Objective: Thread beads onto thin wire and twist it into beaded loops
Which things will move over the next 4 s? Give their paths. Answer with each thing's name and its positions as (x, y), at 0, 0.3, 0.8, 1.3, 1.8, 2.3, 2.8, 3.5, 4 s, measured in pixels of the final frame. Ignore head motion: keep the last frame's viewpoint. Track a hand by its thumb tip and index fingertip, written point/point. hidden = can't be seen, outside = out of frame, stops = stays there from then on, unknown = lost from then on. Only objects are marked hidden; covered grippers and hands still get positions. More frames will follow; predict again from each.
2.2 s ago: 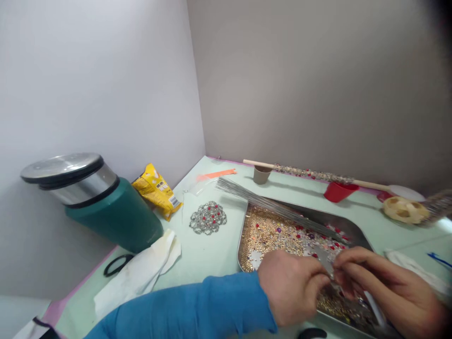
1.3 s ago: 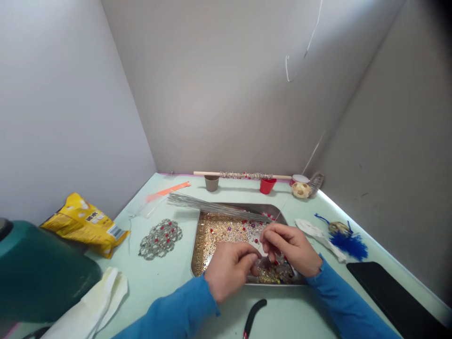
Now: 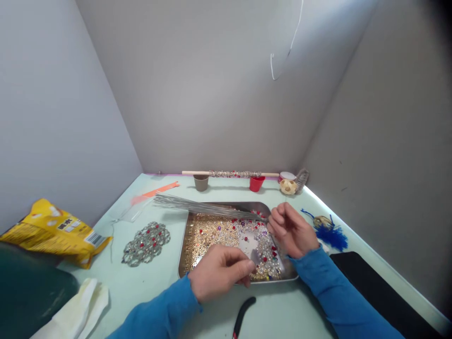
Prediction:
thin wire with beaded loop: (262, 254) (250, 235) (233, 239) (240, 231) (244, 225) (242, 227) (240, 228) (239, 240) (236, 242)
left hand: (256, 263)/(256, 277) (242, 240)/(244, 236) (227, 229)/(229, 235) (230, 231)/(237, 235) (230, 228)/(236, 229) (231, 228)/(235, 231) (233, 231)/(237, 238) (235, 231)/(236, 242) (236, 232)/(236, 242)
right hand: (282, 205)/(280, 217) (253, 248)/(262, 258) (246, 245)/(241, 246) (258, 233)/(249, 230) (266, 212)/(256, 219) (263, 215)/(258, 223) (262, 217)/(259, 232) (241, 242)/(248, 258) (237, 251)/(244, 265)

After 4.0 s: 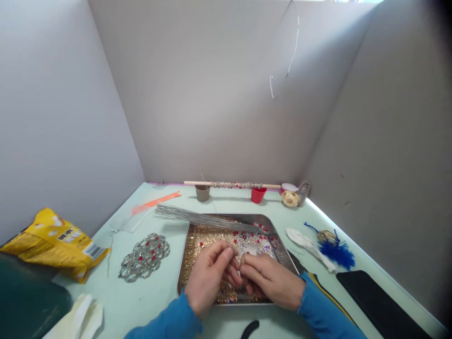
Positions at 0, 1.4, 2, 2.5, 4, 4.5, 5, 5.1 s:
thin wire with beaded loop: (238, 258) (237, 267) (223, 242) (218, 238) (226, 245) (233, 254) (238, 266) (240, 270)
large green and yellow pliers: (311, 281) (311, 281) hidden hidden (336, 311) (275, 303) (270, 313) (271, 317)
left hand: (238, 247)/(237, 258) (241, 250)/(245, 246) (224, 239)/(225, 240) (221, 237)/(224, 242) (225, 243)/(229, 253) (236, 254)/(239, 269) (240, 265)/(243, 279) (242, 270)/(247, 285)
right hand: (238, 268)/(246, 284) (235, 285)/(244, 303) (294, 252)/(296, 247) (289, 259)/(288, 253) (346, 325)/(308, 305) outside/(268, 277) outside/(265, 285) outside/(264, 288)

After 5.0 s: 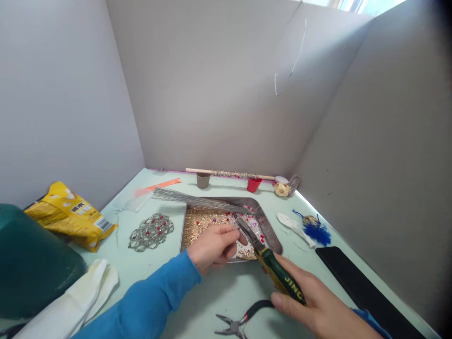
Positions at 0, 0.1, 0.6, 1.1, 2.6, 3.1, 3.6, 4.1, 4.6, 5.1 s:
thin wire with beaded loop: (241, 233) (243, 235) (245, 243) (247, 247) (272, 278) (248, 246) (247, 245) (243, 239) (230, 217) (227, 215)
large green and yellow pliers: (268, 259) (269, 260) (268, 266) (269, 269) hidden hidden (333, 284) (302, 257) (290, 240) (290, 240)
left hand: (243, 231)/(245, 242) (245, 235)/(248, 246) (250, 243)/(252, 257) (247, 249)/(253, 261) (273, 276)/(283, 296) (250, 245)/(251, 260) (251, 245)/(248, 257) (248, 239)/(246, 246) (232, 214)/(234, 219) (228, 214)/(230, 213)
right hand: (273, 294)/(262, 248) (272, 296)/(261, 250) (272, 299)/(259, 258) (270, 300)/(259, 257) unknown

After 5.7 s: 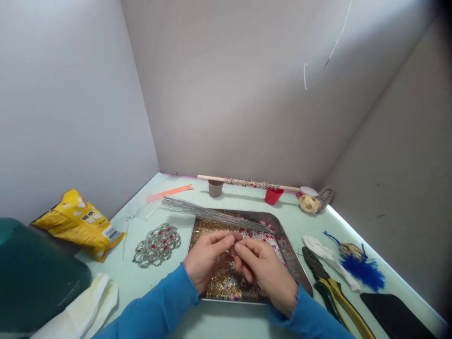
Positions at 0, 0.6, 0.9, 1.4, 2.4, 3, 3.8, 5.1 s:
thin wire with beaded loop: (237, 238) (241, 248) (239, 246) (243, 247) (245, 254) (239, 243) (233, 247) (231, 247)
left hand: (239, 234)/(245, 238) (244, 242)/(245, 251) (243, 242)/(237, 242) (246, 249)/(248, 256) (255, 265)/(242, 270) (243, 239)/(241, 247) (234, 234)/(228, 237) (230, 231)/(230, 229)
right hand: (235, 242)/(237, 265) (243, 238)/(239, 238) (241, 240)/(239, 239) (245, 242)/(238, 233) (242, 244)/(248, 249) (239, 244)/(247, 250) (231, 262)/(238, 260) (238, 256)/(241, 245)

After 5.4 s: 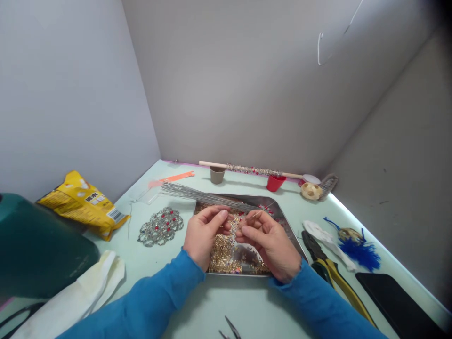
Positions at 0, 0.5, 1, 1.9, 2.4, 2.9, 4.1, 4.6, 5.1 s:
thin wire with beaded loop: (234, 224) (238, 225) (241, 227) (240, 227) (242, 227) (240, 230) (246, 227) (245, 235) (242, 235)
left hand: (229, 211)/(229, 209) (239, 219)/(238, 221) (248, 228)/(242, 231) (238, 224)/(240, 231) (246, 231)/(244, 233) (242, 236)/(238, 231) (247, 231)/(237, 234) (249, 236)/(241, 236) (248, 236)/(240, 239)
right hand: (244, 227)/(249, 220) (244, 225)/(248, 222) (245, 223)/(245, 225) (244, 222)/(245, 225) (246, 220)/(246, 224) (244, 222)/(243, 226) (261, 211)/(256, 214) (315, 266)/(312, 270) (311, 268)/(306, 266)

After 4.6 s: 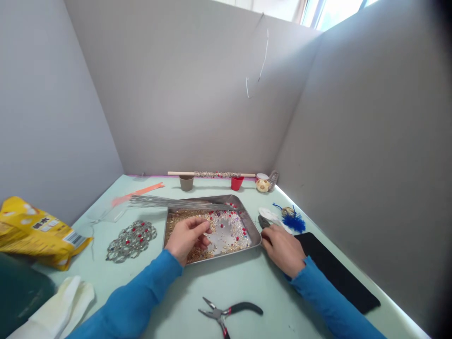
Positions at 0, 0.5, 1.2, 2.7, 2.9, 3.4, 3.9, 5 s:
thin wire with beaded loop: (211, 224) (208, 225) (208, 226) (198, 230) (199, 231) (215, 221) (202, 213) (193, 205)
large green and yellow pliers: (270, 230) (270, 230) (270, 230) (270, 230) (270, 230) (270, 230) (270, 230) (248, 235)
left hand: (214, 223)/(209, 227) (213, 224)/(208, 229) (211, 224)/(207, 229) (197, 232)/(198, 235) (199, 232)/(199, 233) (214, 220)/(214, 217) (205, 209)/(208, 211) (193, 203)/(193, 204)
right hand: (264, 237)/(263, 242) (263, 241)/(261, 241) (263, 244)/(263, 247) (263, 232)/(263, 237) (240, 223)/(238, 228) (226, 231)/(226, 236) (224, 238)/(223, 246) (255, 251)/(238, 240)

